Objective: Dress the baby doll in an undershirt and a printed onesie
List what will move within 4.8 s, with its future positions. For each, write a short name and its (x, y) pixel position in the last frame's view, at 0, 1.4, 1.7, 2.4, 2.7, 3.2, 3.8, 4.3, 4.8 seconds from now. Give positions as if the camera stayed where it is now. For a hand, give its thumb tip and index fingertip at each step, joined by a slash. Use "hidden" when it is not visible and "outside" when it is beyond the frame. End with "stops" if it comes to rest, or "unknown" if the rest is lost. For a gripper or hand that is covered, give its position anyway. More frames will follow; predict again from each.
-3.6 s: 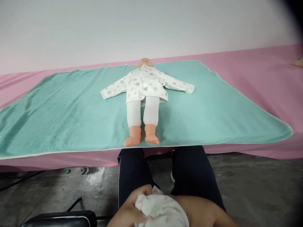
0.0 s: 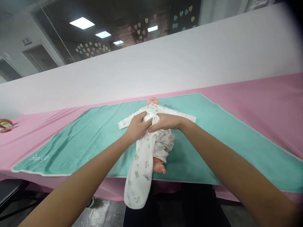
white printed baby pants: (148, 149) (145, 151) (151, 149) (145, 152) (148, 148) (148, 149) (150, 155) (146, 157) (143, 160)
left hand: (153, 120)/(147, 124) (145, 121)/(148, 122) (146, 130)/(150, 126) (140, 125)/(146, 126) (144, 134)/(146, 128) (141, 135)/(141, 128) (136, 147)/(142, 127) (133, 154)/(130, 149) (129, 170)/(129, 173)
right hand: (152, 131)/(148, 128) (147, 141)/(141, 135) (150, 126)/(144, 127) (144, 146)/(139, 138) (145, 134)/(140, 134) (145, 138)/(139, 134) (141, 151)/(132, 140) (136, 149)/(136, 143) (133, 154)/(129, 146)

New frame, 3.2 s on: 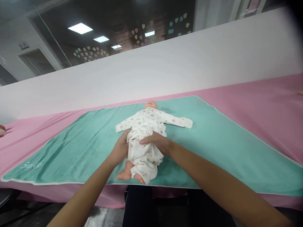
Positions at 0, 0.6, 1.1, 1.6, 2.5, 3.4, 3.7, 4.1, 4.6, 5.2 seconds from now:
white printed baby pants: (144, 153) (146, 160) (142, 162) (139, 166) (143, 162) (140, 157) (140, 157) (140, 157) (144, 160) (149, 154)
white printed long-sleeved baby top: (150, 119) (150, 119) (150, 119) (150, 119) (150, 119) (142, 118) (143, 122) (145, 115) stops
left hand: (137, 140)/(137, 132) (131, 153)/(137, 131) (128, 160)/(126, 154) (124, 177)/(123, 180) (127, 161)/(126, 155) (136, 125)/(135, 126) (116, 126)/(114, 125) (129, 129)/(132, 130) (136, 151)/(137, 151) (137, 130)/(139, 122)
right hand: (140, 144)/(135, 139) (136, 156)/(126, 145) (132, 154)/(132, 147) (128, 160)/(124, 151) (134, 156)/(129, 151) (160, 113)/(162, 120) (186, 120)/(188, 124) (152, 140)/(156, 143) (156, 141)/(159, 142) (163, 137)/(155, 125)

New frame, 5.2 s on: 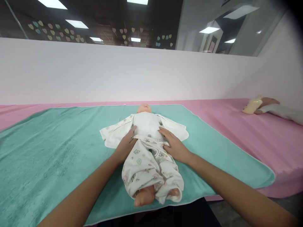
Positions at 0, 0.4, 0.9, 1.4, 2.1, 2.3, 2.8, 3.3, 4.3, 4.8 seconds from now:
white printed baby pants: (151, 166) (150, 152) (152, 161) (152, 158) (151, 158) (151, 158) (150, 146) (151, 148) (153, 148) (154, 152)
baby doll: (146, 132) (146, 132) (146, 132) (146, 132) (146, 132) (146, 132) (146, 125) (147, 125) stops
left hand: (136, 137)/(137, 127) (139, 121)/(140, 122) (144, 128)/(144, 131) (143, 126)/(139, 126) (139, 128)/(137, 129) (141, 126)/(139, 124) (139, 117)/(137, 119) (140, 129)/(137, 133) (143, 130)/(146, 128) (145, 131)/(145, 124)
right hand: (166, 145)/(158, 131) (158, 121)/(154, 122) (156, 134)/(156, 133) (159, 126)/(162, 124) (163, 127)/(157, 119) (157, 127)/(151, 118) (154, 117)/(154, 117) (156, 128)/(155, 129) (158, 126)/(154, 124) (156, 126)/(154, 128)

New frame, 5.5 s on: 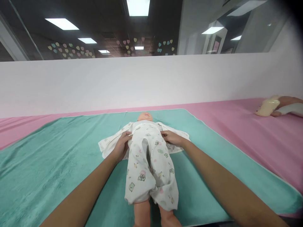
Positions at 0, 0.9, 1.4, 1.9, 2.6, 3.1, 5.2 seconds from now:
white printed baby pants: (151, 164) (152, 162) (151, 163) (150, 162) (150, 163) (156, 159) (155, 164)
left hand: (133, 136)/(133, 135) (134, 135)/(131, 142) (131, 129)/(129, 135) (133, 128)/(133, 133) (137, 143)/(139, 142) (143, 140)/(144, 134) (138, 135)/(142, 135)

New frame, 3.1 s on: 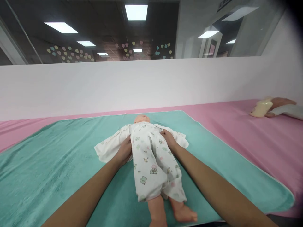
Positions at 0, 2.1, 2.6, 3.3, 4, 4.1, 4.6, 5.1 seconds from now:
white printed baby pants: (154, 161) (153, 166) (153, 165) (148, 166) (143, 168) (142, 170) (143, 175) (144, 181)
left hand: (141, 143)/(143, 136) (137, 137)/(141, 138) (135, 136)/(141, 134) (125, 151)/(126, 152) (135, 206)/(137, 204) (134, 210)/(135, 212) outside outside
right hand: (159, 134)/(161, 136) (159, 134)/(160, 137) (160, 130)/(160, 133) (157, 145)/(156, 149) (146, 198)/(147, 194) (145, 207)/(146, 202) outside outside

